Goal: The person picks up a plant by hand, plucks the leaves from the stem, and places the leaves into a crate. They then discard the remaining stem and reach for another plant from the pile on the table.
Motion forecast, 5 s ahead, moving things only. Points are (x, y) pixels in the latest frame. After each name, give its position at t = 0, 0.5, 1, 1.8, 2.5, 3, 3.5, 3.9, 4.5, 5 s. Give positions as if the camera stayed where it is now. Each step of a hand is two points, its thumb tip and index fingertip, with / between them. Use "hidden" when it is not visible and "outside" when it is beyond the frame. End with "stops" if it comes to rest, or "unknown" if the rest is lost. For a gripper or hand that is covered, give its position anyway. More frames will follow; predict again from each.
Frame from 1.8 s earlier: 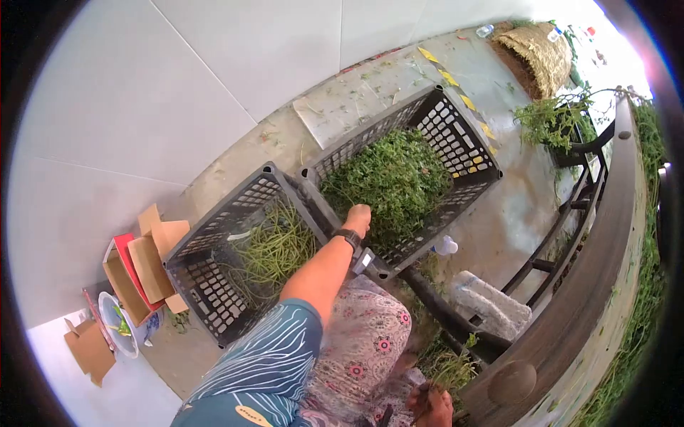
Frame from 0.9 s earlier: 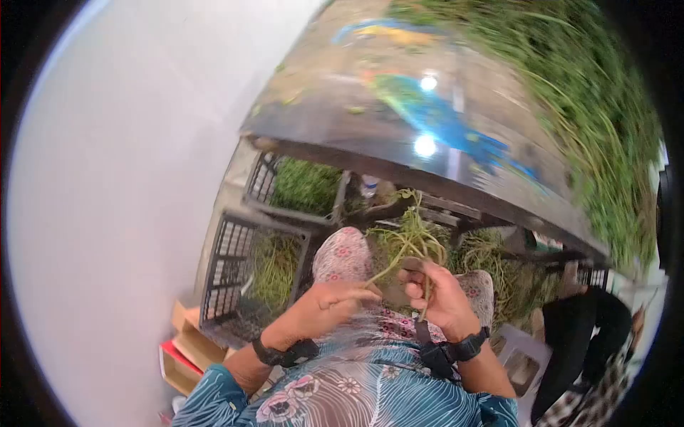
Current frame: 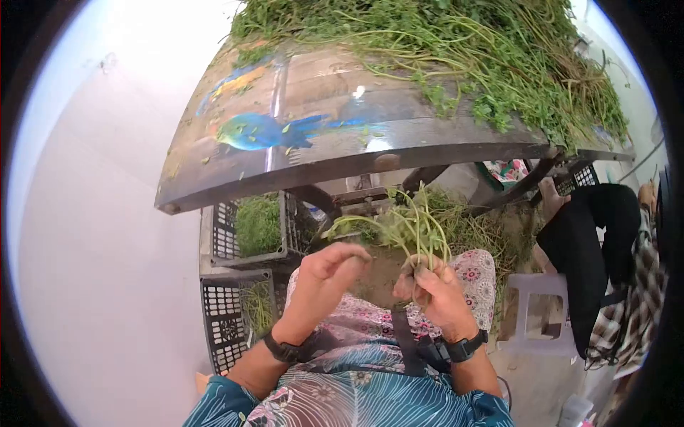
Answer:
bunch of leafy green stems: (415, 233) (402, 241) (398, 240) (402, 240) (394, 242) (406, 243) (419, 237) (417, 236) (410, 240) (397, 253)
left hand: (356, 266)/(365, 261) (375, 260)/(376, 254) (360, 267)/(363, 266) (369, 265)/(371, 266) (363, 271)/(368, 275) (323, 245)/(328, 239) (360, 265)/(372, 270) (350, 267)/(353, 260) (255, 223)/(251, 210) (351, 244)/(359, 215)
right hand: (415, 268)/(406, 270) (407, 277)/(395, 281) (400, 276)/(391, 273) (409, 278)/(406, 269) (406, 278)/(402, 270) (411, 270)/(411, 275) (422, 259)/(418, 264) (418, 272)/(412, 271) (420, 267)/(414, 277) (404, 286)/(402, 292)

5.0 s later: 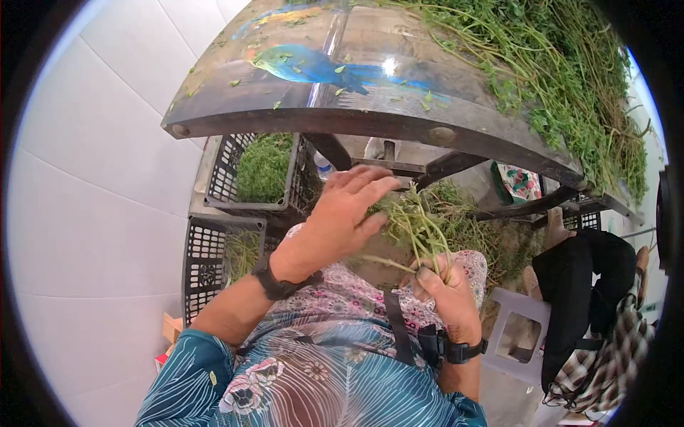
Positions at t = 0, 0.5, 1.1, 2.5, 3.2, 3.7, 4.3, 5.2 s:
bunch of leafy green stems: (421, 235) (421, 240) (423, 243) (441, 227) (462, 224) (453, 225) (470, 228) (488, 230)
left hand: (380, 212)/(398, 183) (389, 238)/(399, 226) (359, 230)/(359, 221) (397, 223)/(398, 200) (379, 207)/(390, 203) (420, 225)/(424, 210) (390, 208)/(397, 202) (391, 244)/(393, 247)
right hand: (421, 271)/(415, 277) (421, 273)/(412, 270) (431, 275)/(424, 272) (454, 272)/(437, 274) (475, 256)/(463, 267) (467, 268)/(447, 265) (483, 266)/(466, 276) (507, 252)/(493, 257)

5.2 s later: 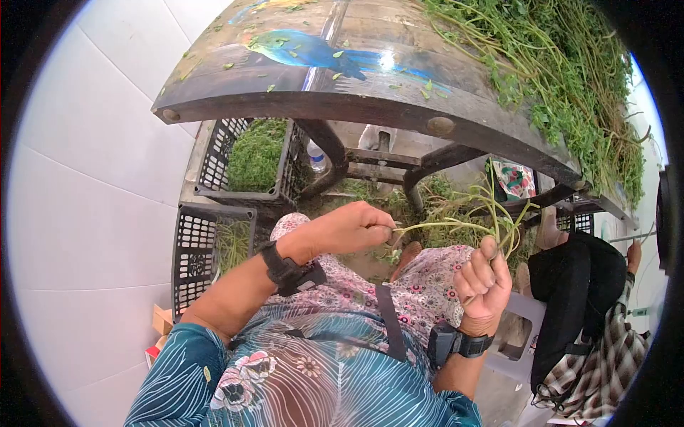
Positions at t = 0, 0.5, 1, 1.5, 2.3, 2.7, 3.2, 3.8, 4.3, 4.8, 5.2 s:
bunch of leafy green stems: (485, 224) (466, 225) (460, 223) (479, 227) (476, 228) (430, 228) (405, 215) (458, 219) (458, 213) (486, 223) (450, 218)
bare green stem pieces: hidden hidden hidden hidden hidden hidden hidden (359, 183) (396, 234) (320, 194) (234, 245)
left hand: (384, 235)/(386, 239) (365, 220)/(370, 214) (363, 200)/(378, 191) (385, 230)/(388, 226) (311, 181)/(314, 182) (248, 149)/(245, 142) (397, 234)/(411, 238) (373, 200)/(384, 211) (409, 258)/(406, 273) (330, 219)/(336, 230) (212, 229)/(210, 215)
right hand: (504, 248)/(490, 252) (481, 264)/(460, 264) (473, 269)/(450, 264) (497, 260)/(481, 260) (486, 279)/(463, 275) (429, 266)/(423, 269) (395, 253)/(392, 239) (441, 239)/(430, 231) (432, 243)/(430, 227) (475, 239)/(459, 255) (445, 243)/(432, 240)

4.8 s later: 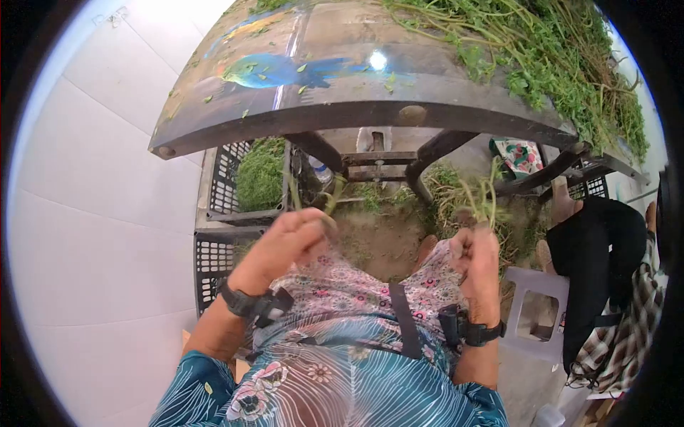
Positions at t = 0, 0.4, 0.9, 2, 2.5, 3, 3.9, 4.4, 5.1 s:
bunch of leafy green stems: (483, 205) (445, 205) (412, 205) (418, 206) (420, 216) (409, 225) (412, 222) (396, 204) (397, 218)
bare green stem pieces: (314, 203) (247, 263) hidden hidden hidden hidden hidden hidden hidden
small handful of plucked leaves: hidden hidden hidden hidden hidden hidden (401, 278) (458, 255) (472, 264)
left hand: (324, 225)/(331, 235) (224, 250)/(221, 238) (397, 239)/(405, 210) (393, 228)/(398, 219) (398, 231)/(400, 227) (395, 243)/(402, 237) (404, 238)/(400, 234) (381, 215)/(378, 222) (389, 228)/(384, 233)
right hand: (474, 223)/(461, 242) (443, 232)/(432, 230) (390, 262)/(394, 244) (421, 236)/(425, 219) (442, 233)/(435, 227) (433, 241)/(430, 229) (409, 256)/(401, 244) (461, 232)/(455, 225) (409, 254)/(407, 239)

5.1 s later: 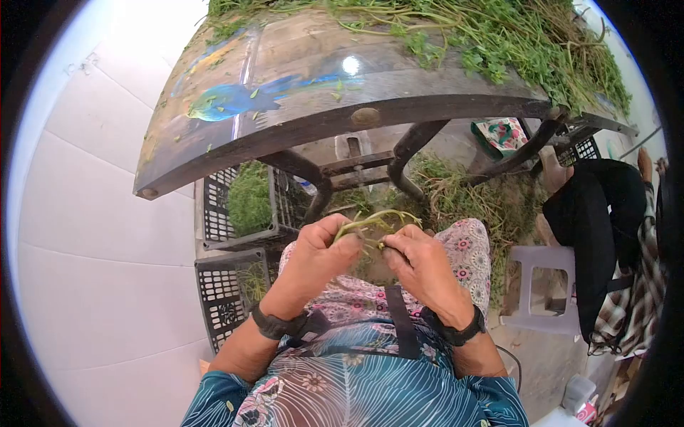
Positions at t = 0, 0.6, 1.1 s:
bunch of leafy green stems: (370, 223) (373, 218) (378, 236)
small handful of plucked leaves: (455, 256) (469, 262) hidden
left hand: (361, 235)/(358, 240) (354, 231)/(353, 238) (356, 244)/(355, 255)
right hand: (390, 256)/(386, 242) (470, 224)/(462, 230) (411, 240)/(402, 225)

